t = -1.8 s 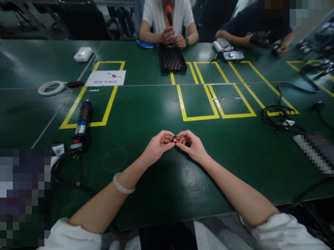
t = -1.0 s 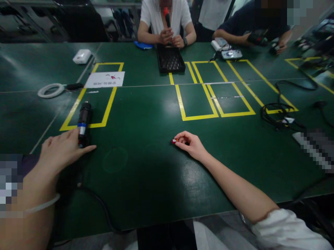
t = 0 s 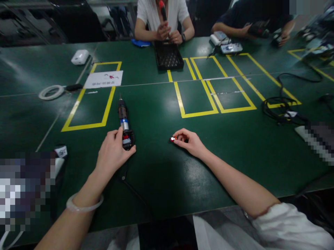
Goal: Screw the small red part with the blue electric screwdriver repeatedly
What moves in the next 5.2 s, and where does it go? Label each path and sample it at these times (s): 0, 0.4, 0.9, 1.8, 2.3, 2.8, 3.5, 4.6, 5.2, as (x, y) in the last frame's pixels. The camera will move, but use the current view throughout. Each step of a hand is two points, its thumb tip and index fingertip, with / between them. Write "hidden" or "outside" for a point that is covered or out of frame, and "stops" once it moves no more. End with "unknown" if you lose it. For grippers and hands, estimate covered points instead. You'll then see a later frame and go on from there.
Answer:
black and blue electric screwdriver: (124, 122) (162, 120) (169, 121) (137, 126) (89, 126) stops
small red part: (173, 139) (176, 136) (176, 136) (139, 145) (92, 143) (88, 139) (172, 143) stops
left hand: (135, 145)/(123, 129) (166, 146)/(164, 126) (175, 147)/(169, 126) (142, 145)/(136, 128) (95, 143)/(86, 129) (96, 140)/(87, 140) (173, 141)/(175, 133) (173, 144)/(170, 140) (101, 144)/(88, 129)

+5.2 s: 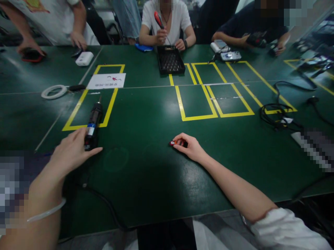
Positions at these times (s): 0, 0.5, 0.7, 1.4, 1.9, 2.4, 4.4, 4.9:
black and blue electric screwdriver: (92, 126) (109, 124) (116, 124) (170, 124) (170, 123) (166, 125) (75, 126) (75, 126)
small red part: (172, 143) (172, 144) (172, 143) (177, 139) (176, 140) (164, 143) (130, 134) (173, 145)
right hand: (174, 146)/(173, 142) (174, 146)/(173, 142) (174, 146)/(173, 142) (178, 142)/(176, 140) (180, 141)/(177, 137) (181, 141)/(177, 141) (179, 143)/(174, 144) (173, 148)/(173, 146)

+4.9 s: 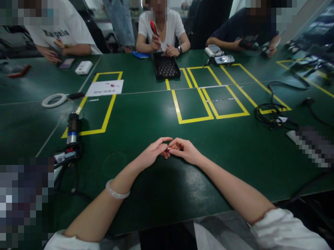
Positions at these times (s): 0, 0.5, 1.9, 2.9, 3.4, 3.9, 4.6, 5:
black and blue electric screwdriver: (73, 133) (73, 133) (89, 133) (163, 127) (163, 127) (157, 127) (85, 124) (85, 124)
small red part: (169, 149) (168, 146) (168, 148) (173, 142) (172, 142) (158, 144) (89, 136) (89, 137)
left hand: (169, 146)/(172, 141) (169, 148)/(168, 147) (105, 151)/(93, 139) (172, 151)/(166, 131) (173, 148)/(166, 129) (161, 144)/(157, 128) (95, 134)/(82, 128) (97, 137)/(85, 135)
right hand: (169, 152)/(169, 149) (169, 149)/(168, 144) (170, 151)/(169, 147) (176, 146)/(174, 143) (179, 144)/(174, 139) (174, 151)/(166, 142) (175, 146)/(170, 144) (175, 146)/(170, 145)

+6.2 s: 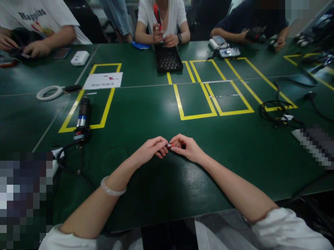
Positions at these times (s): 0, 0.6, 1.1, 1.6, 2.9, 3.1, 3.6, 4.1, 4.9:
black and blue electric screwdriver: (82, 118) (82, 118) (82, 118) (82, 118) (166, 127) (166, 128) (165, 127) (117, 126) (76, 121)
small red part: (169, 145) (169, 146) (170, 148) (171, 145) (174, 143) (173, 142) (173, 144) (120, 143) (84, 134)
left hand: (167, 142)/(168, 146) (169, 148)/(168, 147) (157, 141)/(154, 133) (95, 135)/(81, 126) (173, 153)/(167, 131) (174, 152)/(168, 131) (173, 145)/(167, 127) (125, 141)/(115, 127) (92, 135)/(77, 135)
right hand: (171, 149)/(171, 145) (170, 150)/(169, 145) (173, 150)/(171, 147) (174, 147)/(172, 144) (175, 146)/(173, 144) (176, 144)/(173, 141) (180, 141)/(176, 139) (179, 141)/(176, 140) (177, 142)/(173, 141)

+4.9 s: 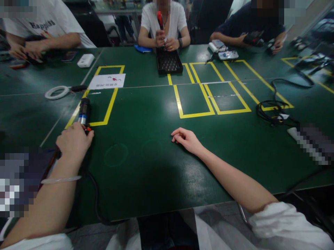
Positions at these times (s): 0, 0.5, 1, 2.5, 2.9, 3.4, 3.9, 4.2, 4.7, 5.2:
black and blue electric screwdriver: (82, 117) (85, 115) (85, 115) (85, 115) (85, 115) (85, 115) (118, 117) (139, 118) (171, 121) (171, 121)
small red part: (89, 129) (90, 125) (174, 141) (172, 141) (172, 141) (172, 140) (173, 139) (174, 138) (176, 138) (177, 137)
left hand: (96, 130)/(82, 130) (98, 126)/(90, 126) (174, 140)/(177, 131) (173, 145)/(170, 140) (173, 144)/(170, 139) (105, 129)/(91, 118) unknown
right hand: (175, 137)/(172, 136) (175, 138)/(172, 138) (177, 141)/(174, 138) (174, 144)/(173, 138) (174, 144)/(173, 140) (175, 143)/(174, 139) (174, 143)/(174, 139) (176, 141)/(175, 138) (179, 141)/(178, 138) (183, 136)/(180, 136)

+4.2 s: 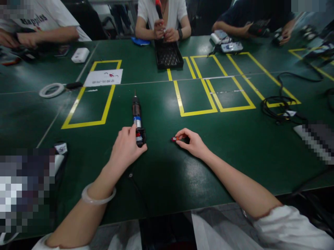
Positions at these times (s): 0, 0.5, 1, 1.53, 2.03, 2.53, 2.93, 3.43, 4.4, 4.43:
black and blue electric screwdriver: (137, 119) (172, 122) (172, 122) (153, 121) (90, 116) (84, 115) stops
small red part: (174, 139) (177, 138) (178, 138) (152, 139) (94, 129) (82, 126) (165, 130) (176, 138) stops
left hand: (145, 144)/(138, 126) (176, 150)/(172, 128) (179, 144)/(172, 126) (156, 139)/(156, 124) (100, 129)/(94, 118) (93, 125)/(82, 126) (163, 130)/(166, 130) (175, 133)/(176, 136) (178, 142)/(176, 138) (178, 142)/(176, 138)
right hand: (177, 142)/(176, 138) (180, 141)/(179, 138) (185, 137)/(181, 136) (183, 138)/(179, 137) (181, 139)/(178, 139) (181, 140)/(177, 140) (180, 140)/(177, 139) (177, 143)/(177, 139) stops

